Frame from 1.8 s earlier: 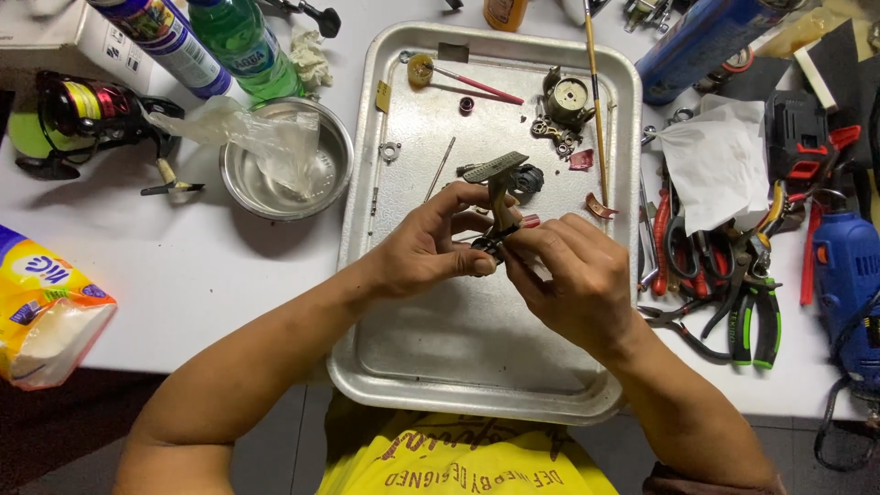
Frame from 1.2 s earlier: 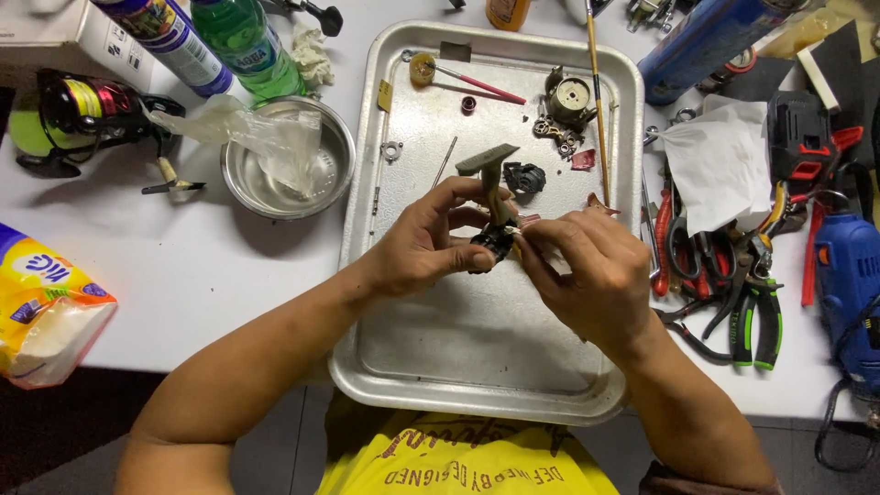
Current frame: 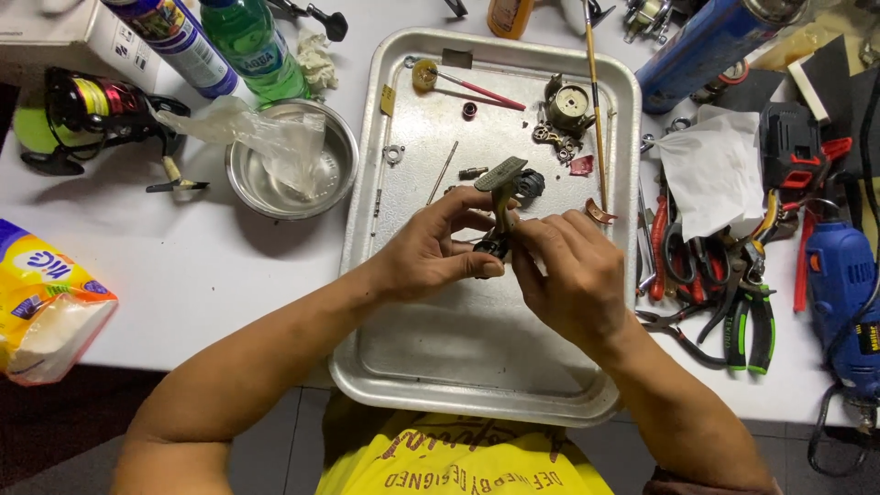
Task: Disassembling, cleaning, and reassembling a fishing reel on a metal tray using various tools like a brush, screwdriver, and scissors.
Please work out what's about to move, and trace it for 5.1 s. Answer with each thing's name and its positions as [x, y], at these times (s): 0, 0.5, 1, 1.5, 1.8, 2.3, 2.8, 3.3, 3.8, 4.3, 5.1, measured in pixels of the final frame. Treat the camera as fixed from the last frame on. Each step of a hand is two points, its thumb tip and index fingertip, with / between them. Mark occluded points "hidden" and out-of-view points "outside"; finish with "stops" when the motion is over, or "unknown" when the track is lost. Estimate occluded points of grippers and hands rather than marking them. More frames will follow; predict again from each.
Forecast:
fishing reel body with foot: [499, 227] [488, 212] [487, 217] [492, 215] [493, 218] [497, 209] [480, 211] [487, 217] [491, 208] [495, 220] [486, 212]
twisted piece of white tissue: hidden [549, 220] [518, 241] [500, 244] [492, 248] [504, 247] [550, 233] [511, 253] [504, 251] [510, 246] [531, 226]
left hand: [502, 267]/[509, 204] [453, 194]/[500, 171] [455, 199]/[501, 176] [472, 215]/[500, 178] [475, 216]/[501, 186] [492, 246]/[498, 173] [442, 197]/[494, 164] [462, 214]/[501, 170] [486, 247]/[491, 176] [496, 266]/[498, 199] [488, 261]/[483, 192]
right hand: [513, 233]/[508, 233] [553, 226]/[558, 223] [525, 240]/[525, 240] [507, 245]/[499, 248] [514, 248]/[497, 253] [508, 248]/[499, 244] [558, 234]/[551, 224] [512, 254]/[505, 245] [506, 250]/[501, 243] [511, 245]/[507, 237] [531, 226]/[532, 215]

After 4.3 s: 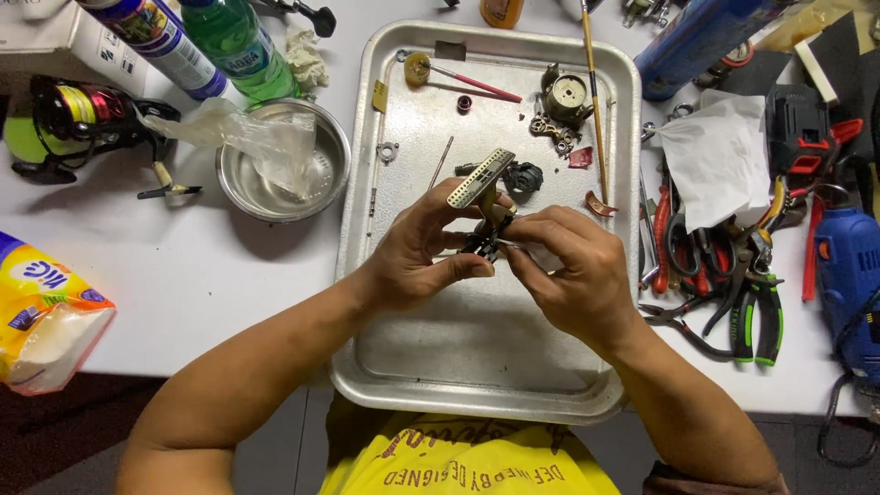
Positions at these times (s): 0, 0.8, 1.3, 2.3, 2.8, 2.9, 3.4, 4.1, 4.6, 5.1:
fishing reel body with foot: [488, 217] [478, 210] [466, 216] [460, 203] [455, 207] [459, 208] [428, 185] [434, 193] [434, 193] [427, 204]
twisted piece of white tissue: [506, 243] [527, 223] [538, 215] [519, 220] [509, 227] [509, 228] [524, 199] [503, 233] [490, 230] [486, 237]
black-handled scissors: [696, 245] [696, 245] [696, 245] [696, 245] [696, 245] [696, 245] [696, 245] [696, 245] [707, 247] [744, 300]
left hand: [491, 265]/[491, 196] [482, 260]/[474, 189] [424, 197]/[486, 166] [486, 240]/[476, 191] [485, 241]/[484, 203] [493, 249]/[492, 215] [465, 212]/[469, 201] [467, 222]/[466, 211] [471, 221]/[470, 213] [463, 231]/[468, 229]
right hand: [507, 242]/[502, 234] [527, 222]/[527, 211] [559, 214]/[545, 205] [545, 213]/[532, 208] [533, 220]/[529, 208] [534, 218]/[533, 205] [567, 199]/[569, 189] [701, 244]/[729, 245] [701, 265]/[731, 227] [773, 390]/[754, 300]

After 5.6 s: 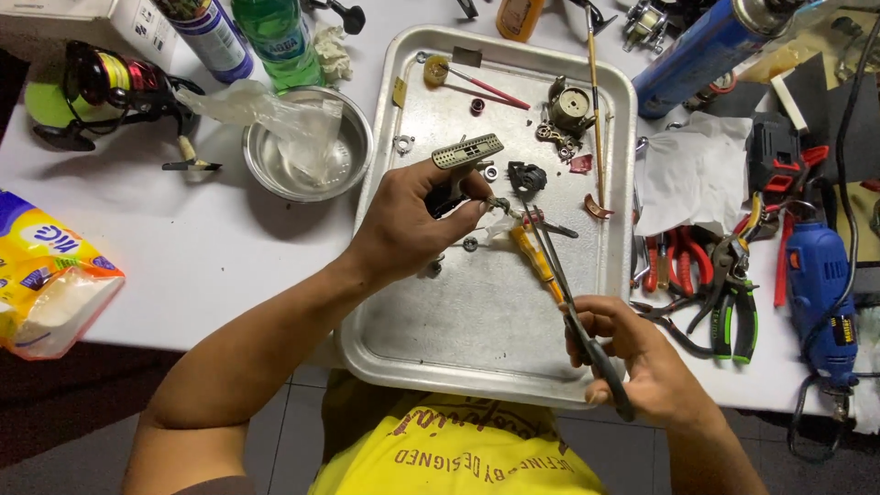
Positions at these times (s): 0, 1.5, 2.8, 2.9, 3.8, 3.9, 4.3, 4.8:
fishing reel body with foot: [455, 182] [478, 201] [510, 259] [514, 262] [549, 280] [556, 279] [560, 291] [477, 201]
twisted piece of white tissue: [503, 214] [510, 223] [542, 276] [542, 276] hidden hidden hidden [473, 260]
black-handled scissors: [569, 305] [541, 287] [635, 260] [649, 242] [617, 219] [621, 214] [646, 213] [627, 303]
red-handled screwdriver: [525, 219] [525, 219] [525, 219] [525, 219] [525, 219] [525, 219] [525, 216] [490, 210]
left hand: [482, 205]/[485, 199] [501, 228]/[483, 184] [507, 285]/[520, 250] [510, 297]/[518, 262] [540, 277]/[544, 264] [535, 272]/[542, 261] [551, 285]/[524, 263] [508, 243]/[498, 232]
right hand: [584, 397]/[567, 312] [537, 344]/[530, 293] [619, 315]/[623, 267] [622, 288]/[652, 244] [606, 256]/[651, 243] [602, 247]/[643, 232] [623, 249]/[658, 229] [628, 366]/[635, 319]

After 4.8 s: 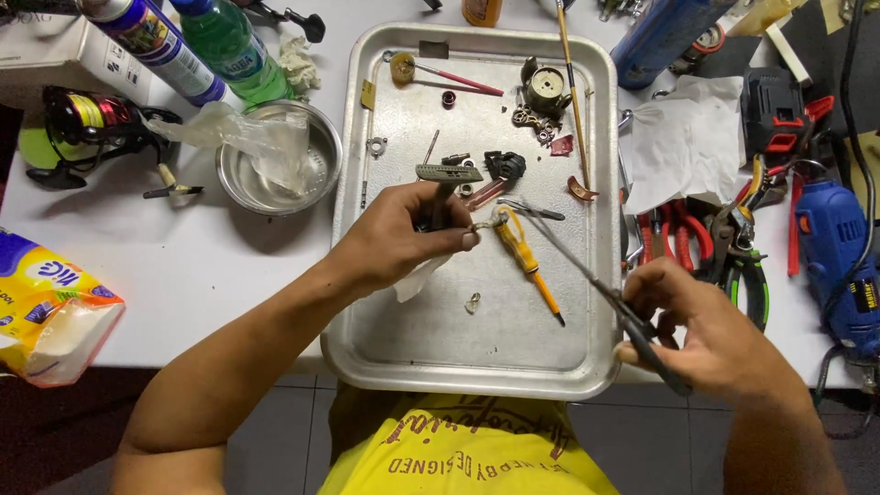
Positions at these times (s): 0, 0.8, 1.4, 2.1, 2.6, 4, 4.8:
fishing reel body with foot: [441, 201] [411, 189] [363, 124] outside [304, 37] [384, 157] [457, 218]
twisted piece of white tissue: [437, 261] [426, 237] [409, 148] [355, 23] [369, 46] [461, 165] [501, 213]
black-handled scissors: [605, 292] [550, 266] [473, 186] [430, 65] [485, 77] [570, 277] [553, 279]
left hand: [476, 240]/[466, 230] [459, 227]/[452, 205] [422, 150]/[412, 134] [362, 21]/[350, 5] [367, 52]/[348, 47] [445, 174]/[434, 167] [483, 233]/[475, 215]
right hand: [618, 356]/[624, 306] [558, 310]/[567, 285] [480, 234]/[502, 216] [432, 87]/[464, 86] [493, 115]/[513, 102] [578, 337]/[584, 296] [552, 325]/[574, 303]

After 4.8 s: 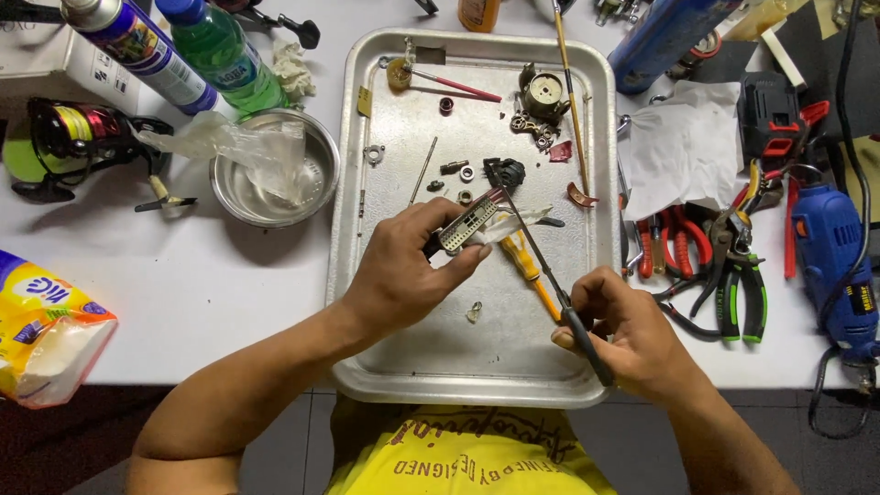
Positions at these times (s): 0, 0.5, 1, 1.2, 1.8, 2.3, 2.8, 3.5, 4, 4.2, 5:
fishing reel body with foot: [458, 231] [432, 222] [444, 228] [444, 230] [402, 200] [400, 180] [405, 184] [428, 200] [445, 219] [444, 215] [430, 201]
twisted piece of white tissue: [503, 227] [484, 222] [491, 232] [490, 232] [466, 213] [459, 200] [466, 210] [480, 234] [490, 250] [484, 235] [463, 231]
black-handled scissors: [557, 292] [547, 305] [533, 301] [535, 301] [563, 291] [645, 185] [607, 96] stops
long wooden paintbrush: [572, 94] [572, 94] [572, 94] [572, 94] [572, 94] [572, 94] [572, 94] [572, 94] [572, 94] [572, 94] [562, 66]
left hand: [485, 247]/[477, 227] [475, 235]/[476, 222] [492, 253]/[476, 227] [483, 243]/[477, 232] [457, 220]/[460, 207] [453, 201]/[448, 190] [457, 204]/[462, 194] [475, 236]/[469, 195] [485, 262]/[483, 246] [480, 245]/[479, 242] [466, 223]/[472, 234]
right hand: [555, 336]/[576, 313] [561, 362]/[562, 328] [529, 346]/[548, 326] [533, 347]/[553, 329] [585, 338]/[596, 312] [633, 219]/[662, 211] [609, 134]/[632, 124] [500, 238]/[484, 223] [493, 249]/[494, 245] [495, 241]/[490, 234] [571, 121]/[600, 118]

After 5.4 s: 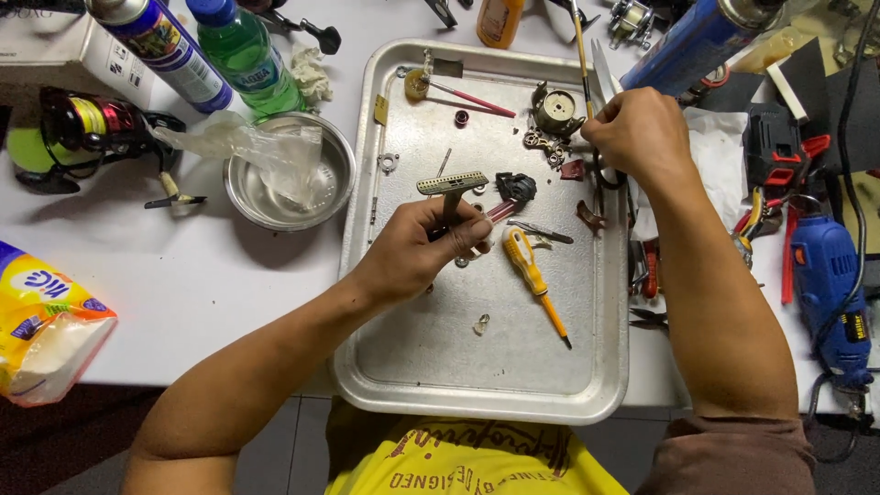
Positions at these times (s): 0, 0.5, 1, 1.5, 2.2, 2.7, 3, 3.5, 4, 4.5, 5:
fishing reel body with foot: [450, 206] [444, 206] [444, 205] [443, 205] [446, 206] [438, 204] [434, 205] [436, 223] [440, 224] [437, 222] [458, 236]
twisted piece of white tissue: [486, 238] [487, 231] [488, 225] [487, 215] [490, 218] [488, 215] [494, 227] [495, 231] [499, 241] [494, 238] [507, 258]
black-handled scissors: [605, 91] [619, 113] [635, 120] stops
long wooden paintbrush: [587, 94] [613, 96] [718, 151] [685, 234] [680, 246] [682, 257] [688, 263] [683, 252] [686, 274] [682, 283] [690, 283]
left hand: [486, 231]/[489, 233] [483, 225]/[489, 229] [482, 221]/[491, 226] [480, 219]/[491, 217] [482, 221]/[493, 221] [476, 217]/[496, 219] [481, 228]/[490, 220] [492, 237]/[500, 228] [496, 249]/[500, 229] [495, 241]/[486, 215] [509, 265]/[499, 219]
right hand: [590, 127]/[596, 136] [621, 123]/[617, 133] [631, 157]/[643, 154] [629, 228]/[607, 221] [616, 236]/[598, 233] [622, 243]/[601, 237] [612, 254]/[597, 245] [612, 244]/[594, 239] [562, 259]/[551, 253] [514, 293]/[518, 284] [509, 267]/[512, 250]

